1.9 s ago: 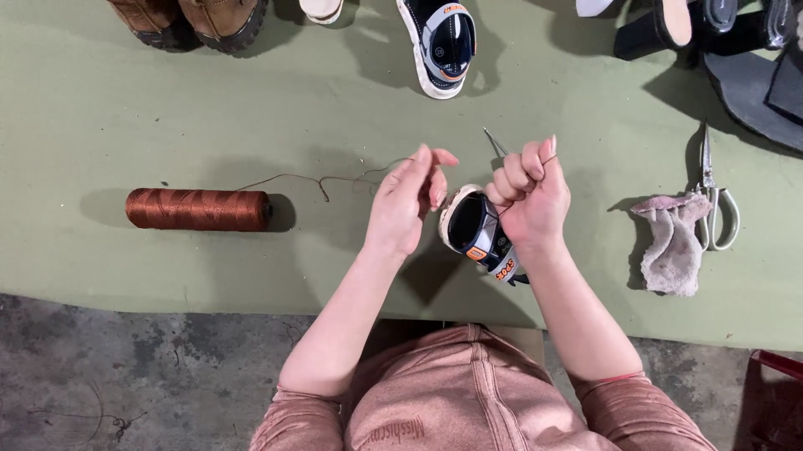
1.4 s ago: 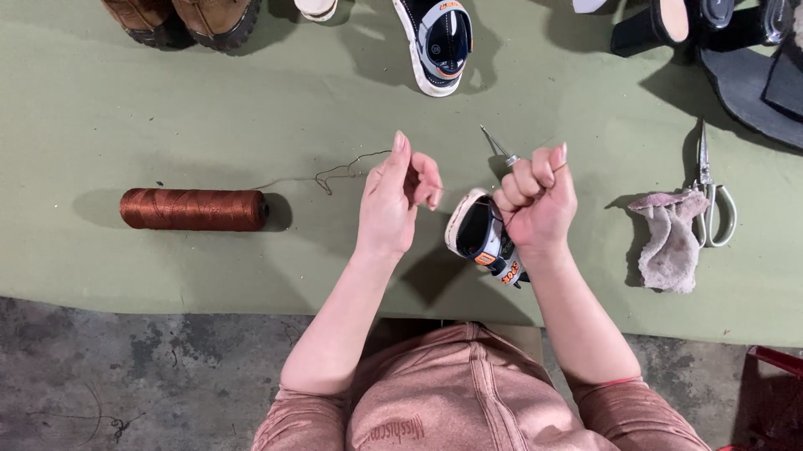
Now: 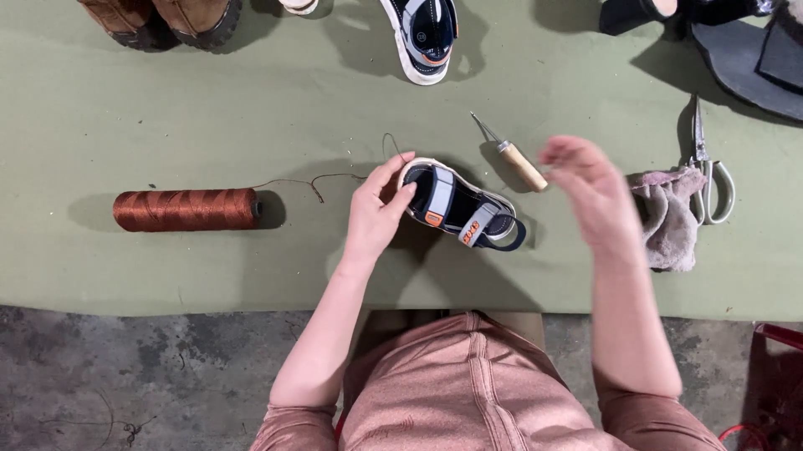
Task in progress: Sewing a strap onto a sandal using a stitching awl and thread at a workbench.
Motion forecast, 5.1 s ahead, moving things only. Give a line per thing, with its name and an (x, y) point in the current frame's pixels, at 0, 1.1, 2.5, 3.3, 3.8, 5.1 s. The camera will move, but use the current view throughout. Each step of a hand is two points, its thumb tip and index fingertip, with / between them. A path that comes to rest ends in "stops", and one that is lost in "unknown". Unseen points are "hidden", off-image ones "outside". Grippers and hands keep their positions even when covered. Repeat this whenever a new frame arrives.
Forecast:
navy child's sandal with grey straps: (459, 205) (455, 197) (455, 197) (442, 194) stops
wooden-handled stitching awl: (509, 152) (507, 149) (510, 154) (456, 184) (448, 184) (445, 189)
strand of brown thread: (358, 177) (409, 128) (362, 118) (341, 114) stops
left hand: (414, 187)/(412, 154) (386, 131)/(390, 135) (357, 126)/(349, 108) (404, 171)/(395, 165) (405, 171)/(396, 165) (404, 170)/(402, 166)
right hand: (557, 173)/(560, 142) (526, 172)/(532, 150) (523, 179)/(529, 157) (464, 194)/(455, 176) (455, 196)/(444, 176) (446, 199)/(442, 182)

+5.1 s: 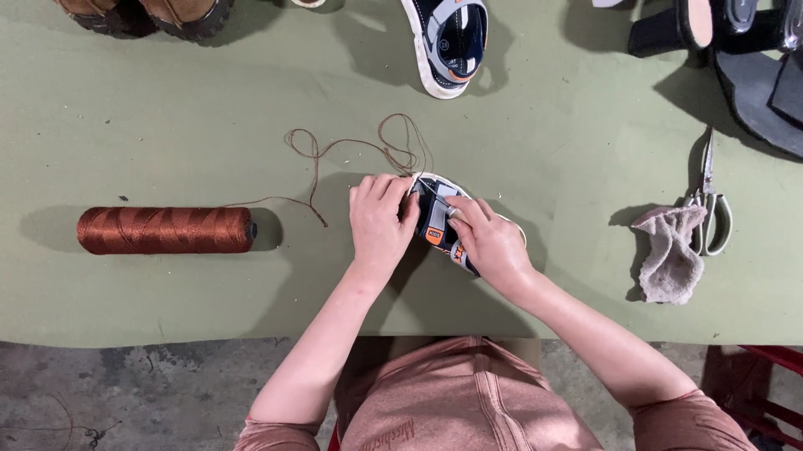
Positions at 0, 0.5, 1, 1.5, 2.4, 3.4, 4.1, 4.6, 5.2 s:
navy child's sandal with grey straps: (457, 223) (458, 231) (474, 252) (472, 245) (457, 230) (469, 235) (471, 236) (463, 235) (460, 240)
wooden-handled stitching awl: (453, 210) (457, 217) (478, 251) (475, 247) (459, 226) (458, 249) (459, 249) (461, 241) (458, 230)
left hand: (413, 192)/(412, 188) (424, 208)/(414, 194) (444, 242)/(436, 233) (431, 211)/(428, 205) (414, 203)/(409, 197) (421, 213)/(416, 211) (425, 217)/(425, 212) (418, 214)/(417, 212) (416, 214)/(416, 204)
right hand: (454, 223)/(450, 204) (459, 232)/(456, 210) (480, 263)/(481, 241) (482, 261)/(472, 235) (466, 245)/(455, 220) (456, 261)/(457, 237) (454, 257)/(455, 234) (456, 252)/(451, 227) (459, 242)/(451, 217)

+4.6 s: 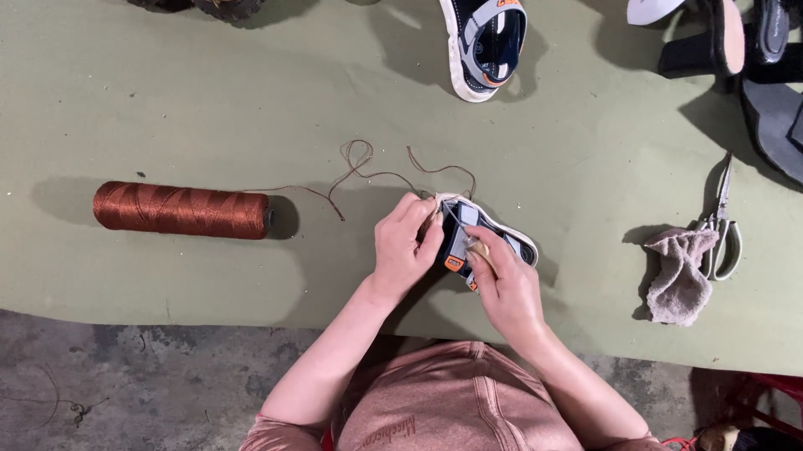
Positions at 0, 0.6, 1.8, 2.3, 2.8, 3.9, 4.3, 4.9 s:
navy child's sandal with grey straps: (479, 241) (476, 245) (470, 254) (472, 251) (480, 240) (485, 234) (484, 236) (490, 239)
wooden-handled stitching awl: (477, 247) (475, 236) (474, 247) (481, 239) (490, 228) (498, 227) stops
strand of brown thread: (379, 173) (379, 173) (363, 162) (371, 179) (384, 187) (396, 183) stops
left hand: (437, 216)/(436, 214) (436, 216)/(437, 206) (423, 199)/(421, 200) (416, 212)/(427, 208) (458, 213)/(445, 202) (464, 191)/(448, 207) (470, 195)/(457, 199) (480, 201)/(448, 159)
right hand: (471, 257)/(468, 232) (475, 247)/(469, 221) (472, 261)/(467, 234) (478, 253)/(474, 227) (487, 239)/(485, 215) (501, 236)/(494, 211) (504, 237)/(496, 212) (506, 240)/(498, 216)

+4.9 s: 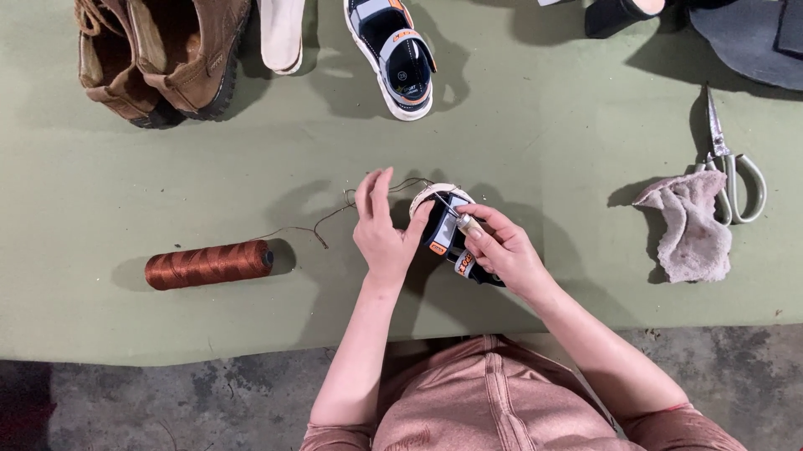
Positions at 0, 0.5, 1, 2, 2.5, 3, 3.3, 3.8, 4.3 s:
navy child's sandal with grey straps: (455, 232) (459, 232) (457, 232) (443, 220) (436, 222) (436, 222) (442, 223) stops
wooden-handled stitching awl: (465, 222) (466, 223) (461, 224) (473, 255) (468, 248) (446, 234) (453, 227) (511, 180) (503, 185)
strand of brown thread: (351, 198) (362, 206) (361, 207) (343, 209) (334, 215) (332, 214) (333, 214) (398, 180) (382, 165)
left hand: (430, 200)/(391, 172) (434, 199)/(442, 185) (425, 197)/(432, 182) (400, 185)/(399, 170) (399, 208)/(386, 182) (413, 185)/(407, 184) (401, 182)/(399, 187) (393, 194)/(410, 181) (375, 166)/(375, 169)
right hand: (473, 229)/(462, 209) (478, 229)/(472, 214) (477, 226)/(469, 218) (490, 246)/(484, 243) (485, 242)/(474, 224) (468, 224)/(458, 208) (473, 228)/(466, 208) (521, 188)/(522, 166) (514, 188)/(525, 160)

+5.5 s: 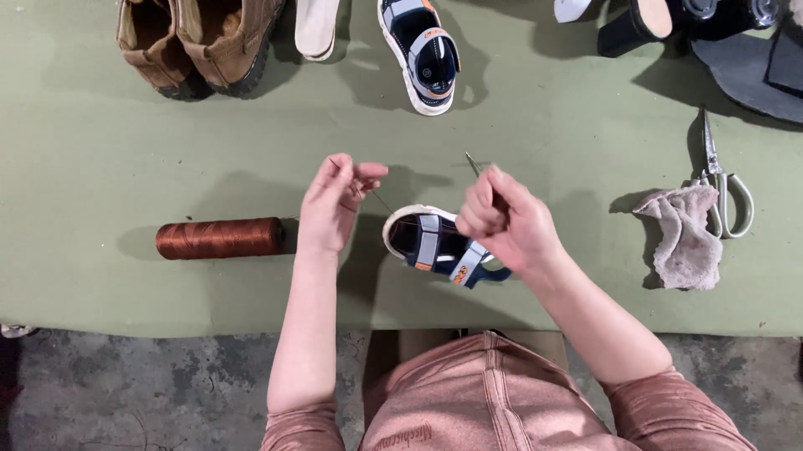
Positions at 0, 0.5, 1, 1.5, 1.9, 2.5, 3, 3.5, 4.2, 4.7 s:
navy child's sandal with grey straps: (449, 246) (447, 254) (445, 243) (455, 225) stops
wooden-handled stitching awl: (477, 169) (477, 169) (477, 169) (493, 184) (498, 189) (441, 219) (433, 217) (429, 215) (423, 209) (428, 213)
strand of brown thread: (380, 200) (345, 204) (359, 208) (327, 170) (334, 170) (318, 169) stops
left hand: (349, 167)/(350, 168) (250, 143)/(250, 151) (299, 152)/(279, 142) (398, 175)/(401, 175) (333, 172)/(299, 157) (405, 215)/(394, 205) (407, 212)/(397, 205) (409, 211)/(399, 205) (407, 211)/(401, 208) (373, 192)/(367, 178)
right hand: (493, 175)/(489, 205) (492, 222)/(497, 253) (477, 190)/(479, 221) (443, 133)/(424, 130) (509, 214)/(514, 187) (459, 240)/(452, 216) (453, 240)/(447, 215) (446, 244)/(441, 213) (438, 240)/(433, 210) (443, 239)/(435, 209)

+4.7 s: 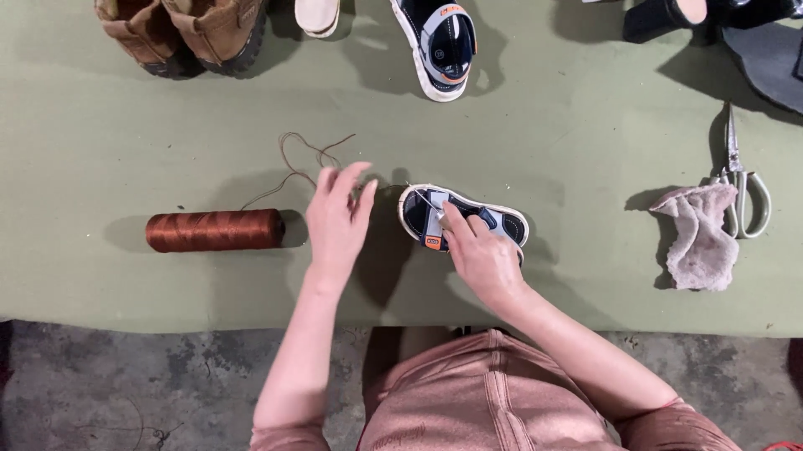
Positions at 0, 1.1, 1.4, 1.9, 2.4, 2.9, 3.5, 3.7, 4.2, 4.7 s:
wooden-handled stitching awl: (443, 215) (450, 225) (449, 226) (449, 227) (449, 226) (456, 227) (460, 224) (460, 224) (462, 224) (471, 234)
strand of brown thread: (314, 153) (349, 193) (374, 189) (402, 188) (411, 184) (329, 196) stops
left hand: (377, 185)/(371, 170) (349, 185)/(346, 186) (371, 182)/(370, 190) (422, 169)/(422, 182) (429, 146)/(427, 158) (400, 198)/(409, 189) (407, 211)/(417, 213) (423, 226)/(416, 217) (427, 214)/(419, 219) (427, 212)/(412, 177)
right hand: (451, 235)/(443, 204) (457, 244)/(450, 217) (457, 245)/(449, 218) (455, 244)/(448, 216) (456, 247)/(448, 220) (460, 244)/(454, 218) (469, 230)/(458, 216) (469, 229)/(457, 221) (474, 230)/(456, 212) (477, 246)/(470, 221)

